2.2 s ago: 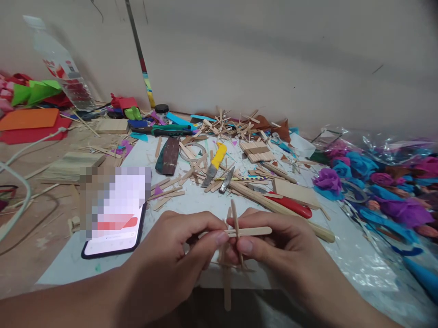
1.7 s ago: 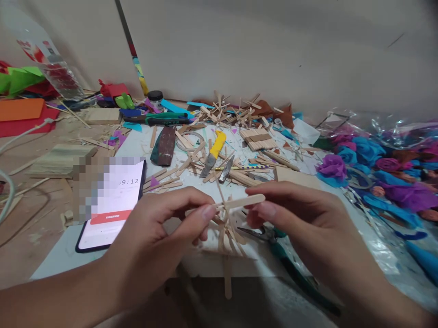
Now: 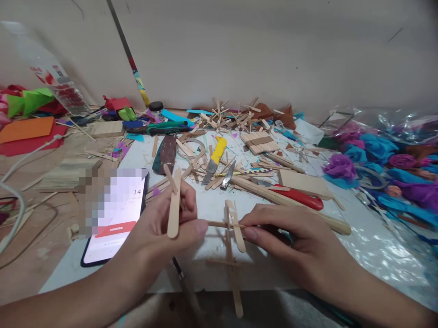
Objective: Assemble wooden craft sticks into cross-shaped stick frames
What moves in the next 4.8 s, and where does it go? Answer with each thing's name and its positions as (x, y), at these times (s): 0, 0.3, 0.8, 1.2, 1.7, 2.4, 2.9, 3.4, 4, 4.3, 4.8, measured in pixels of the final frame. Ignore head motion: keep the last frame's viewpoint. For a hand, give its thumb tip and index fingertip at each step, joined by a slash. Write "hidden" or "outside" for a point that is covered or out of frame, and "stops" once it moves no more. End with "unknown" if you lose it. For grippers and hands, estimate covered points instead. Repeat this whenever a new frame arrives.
wooden stick cross frame: (174, 196) (188, 227) (186, 232) (195, 250) (196, 251) (186, 242) (197, 247) (192, 247) (182, 258) (189, 276) (196, 276)
wooden stick star frame: (234, 225) (232, 231) (231, 230) (236, 242) (240, 247) (231, 229) (233, 232) (236, 230) (236, 235) (237, 238) (234, 240)
left hand: (211, 220)/(193, 211) (232, 242)/(224, 234) (227, 234)/(227, 240) (231, 239)/(232, 254) (232, 245)/(228, 255) (213, 224)/(215, 236) (218, 230)/(213, 243) (229, 238)/(222, 247) (226, 239)/(221, 238) (223, 247)/(234, 244) (223, 248)/(237, 248)
right hand: (244, 230)/(238, 239) (243, 235)/(229, 237) (241, 237)/(231, 241) (236, 222)/(236, 234) (238, 247)/(256, 251) (237, 249)/(242, 260) (234, 271)/(223, 234) (241, 266)/(219, 208) (238, 268)/(219, 210) (235, 278)/(232, 231) (227, 267)/(212, 220)

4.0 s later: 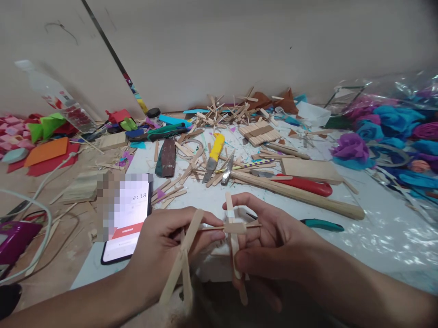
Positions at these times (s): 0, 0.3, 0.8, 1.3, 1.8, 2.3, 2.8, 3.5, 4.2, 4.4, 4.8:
wooden stick cross frame: (183, 252) (188, 267) (196, 267) (200, 276) (190, 257) (193, 267) (190, 278) (189, 273) (205, 215) (206, 212) (192, 190)
wooden stick star frame: (233, 228) (232, 231) (231, 233) (235, 235) (231, 235) (230, 238) (228, 239) (229, 233) (245, 209) (245, 207) (243, 200)
left hand: (224, 232)/(220, 232) (220, 240)/(231, 236) (218, 241)/(235, 240) (219, 248)/(238, 245) (221, 242)/(219, 230) (221, 240)/(224, 250) (217, 244)/(231, 251) (214, 242)/(230, 239) (212, 218)/(207, 209) (205, 210)/(203, 221) (195, 194)/(197, 208)
right hand: (230, 257)/(218, 206) (229, 267)/(230, 224) (225, 258)/(211, 216) (228, 238)/(240, 239) (229, 232)/(242, 238) (234, 239)/(258, 269) (229, 228)/(253, 272) (232, 216)/(249, 262) (240, 199)/(270, 225) (247, 191)/(277, 215) (260, 189)/(270, 206)

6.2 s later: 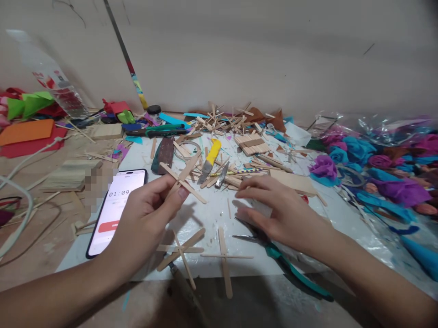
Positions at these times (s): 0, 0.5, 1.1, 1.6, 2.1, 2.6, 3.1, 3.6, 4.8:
wooden stick cross frame: (181, 180) (184, 181) (190, 183) (189, 181) (203, 194) (196, 200) (175, 180) (149, 144) (157, 141)
wooden stick cross with thin crossbar: (224, 256) (223, 254) (229, 231) (241, 210) (245, 218) (237, 220) (241, 211) (227, 219) (227, 219)
wooden-handled hammer: (234, 182) (234, 182) (234, 182) (234, 182) (234, 182) (234, 182) (234, 182) (234, 182) (250, 184)
red utility knife: (304, 199) (304, 199) (304, 199) (304, 199) (304, 199) (304, 199) (304, 199) (304, 199) (267, 186)
left hand: (186, 186)/(185, 205) (193, 188)/(184, 207) (196, 189)/(190, 207) (196, 186)/(191, 209) (239, 227)/(224, 221) (220, 218)/(211, 223) (209, 197)/(198, 203) (166, 146)/(152, 181) (161, 149)/(167, 170)
right hand: (241, 207)/(235, 205) (233, 251)/(237, 263) (229, 231)/(232, 237) (236, 222)/(245, 208) (247, 234)/(237, 212) (246, 235)/(232, 211) (242, 220)/(230, 208) (274, 177)/(264, 176) (256, 189)/(252, 189)

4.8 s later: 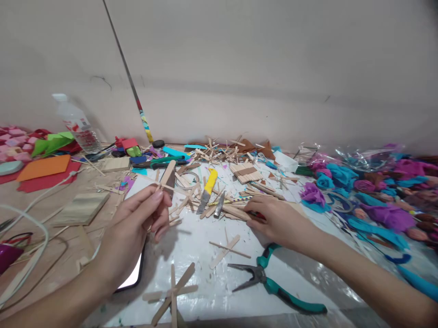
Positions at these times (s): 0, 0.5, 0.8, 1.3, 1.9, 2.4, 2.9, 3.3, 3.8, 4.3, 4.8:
wooden stick cross frame: (163, 185) (156, 181) (164, 187) (179, 199) (199, 227) (205, 231) (194, 215) (198, 218) (200, 223) (201, 226) (215, 246)
single flat craft stick: hidden hidden (234, 218) (226, 227) (225, 226) (225, 228) (224, 231) (235, 234) (230, 235) (228, 241) (217, 253)
wooden-handled hammer: (243, 215) (277, 198) stops
red utility knife: (258, 217) (269, 219) (275, 220) (286, 223) stops
left hand: (166, 191)/(170, 209) (162, 188)/(164, 204) (168, 195)/(172, 209) (179, 205)/(184, 223) (197, 230)/(204, 246) (204, 240)/(202, 267) (194, 223)/(196, 237) (198, 227)/(198, 249) (196, 236)/(197, 255) (195, 241)/(191, 258) (207, 267)/(205, 267)
right hand: (250, 219)/(246, 219) (250, 207)/(247, 210) (244, 221)/(242, 226) (232, 237)/(235, 239) (226, 231)/(227, 230) (231, 231)/(228, 227) (223, 234)/(218, 225) (234, 234)/(227, 230) (229, 238)/(220, 236) (223, 242)/(217, 236) (210, 255)/(209, 290)

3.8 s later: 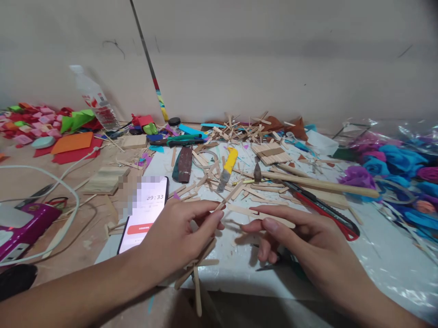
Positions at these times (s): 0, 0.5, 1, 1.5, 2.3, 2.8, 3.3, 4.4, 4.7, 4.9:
wooden stick cross frame: (224, 201) (226, 204) (241, 226) (244, 229) (240, 240) (241, 237) (240, 240) (242, 238) (242, 245) (243, 244)
single flat craft stick: (260, 216) (259, 221) (245, 233) (243, 230) (235, 242) (239, 237) (237, 240) (233, 233) (232, 239) (233, 237)
left hand: (220, 213)/(221, 233) (219, 219)/(214, 235) (234, 246)/(230, 246) (231, 228)/(234, 224) (236, 239)/(238, 254) (233, 237)/(241, 240) (237, 242)/(240, 242) (229, 238)/(242, 238) (228, 242)/(241, 249) (229, 241)/(243, 246)
right hand: (260, 218)/(247, 216) (254, 222)/(244, 216) (239, 234)/(235, 269) (245, 233)/(247, 264) (253, 252)/(238, 248) (257, 243)/(243, 242) (259, 249)/(246, 257) (250, 247)/(247, 243) (251, 250)/(243, 262) (253, 248)/(240, 254)

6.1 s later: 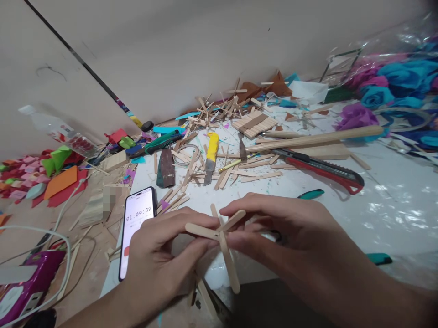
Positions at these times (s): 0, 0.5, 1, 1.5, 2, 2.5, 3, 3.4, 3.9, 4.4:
wooden stick cross frame: (222, 237) (214, 227) (218, 236) (218, 240) (223, 247) (220, 242) (222, 246) (222, 219) (223, 225) (217, 230)
single flat craft stick: (207, 232) (200, 237) (207, 231) (207, 236) (211, 249) (211, 241) (210, 246) (214, 214) (215, 219) (210, 235)
left hand: (206, 233)/(221, 228) (198, 233)/(207, 233) (205, 230)/(209, 230) (220, 241)/(219, 235) (219, 250)/(222, 244) (216, 237)/(221, 237) (223, 245)/(224, 244) (195, 217)/(204, 217) (215, 225)/(220, 239) (214, 225)/(221, 232)
right hand: (227, 231)/(222, 227) (235, 242)/(248, 245) (219, 243)/(231, 254) (220, 239)/(233, 253) (224, 244)/(241, 256) (219, 240)/(244, 275) (221, 237)/(244, 268) (226, 216)/(244, 252) (222, 244)/(235, 254) (220, 238)/(227, 245)

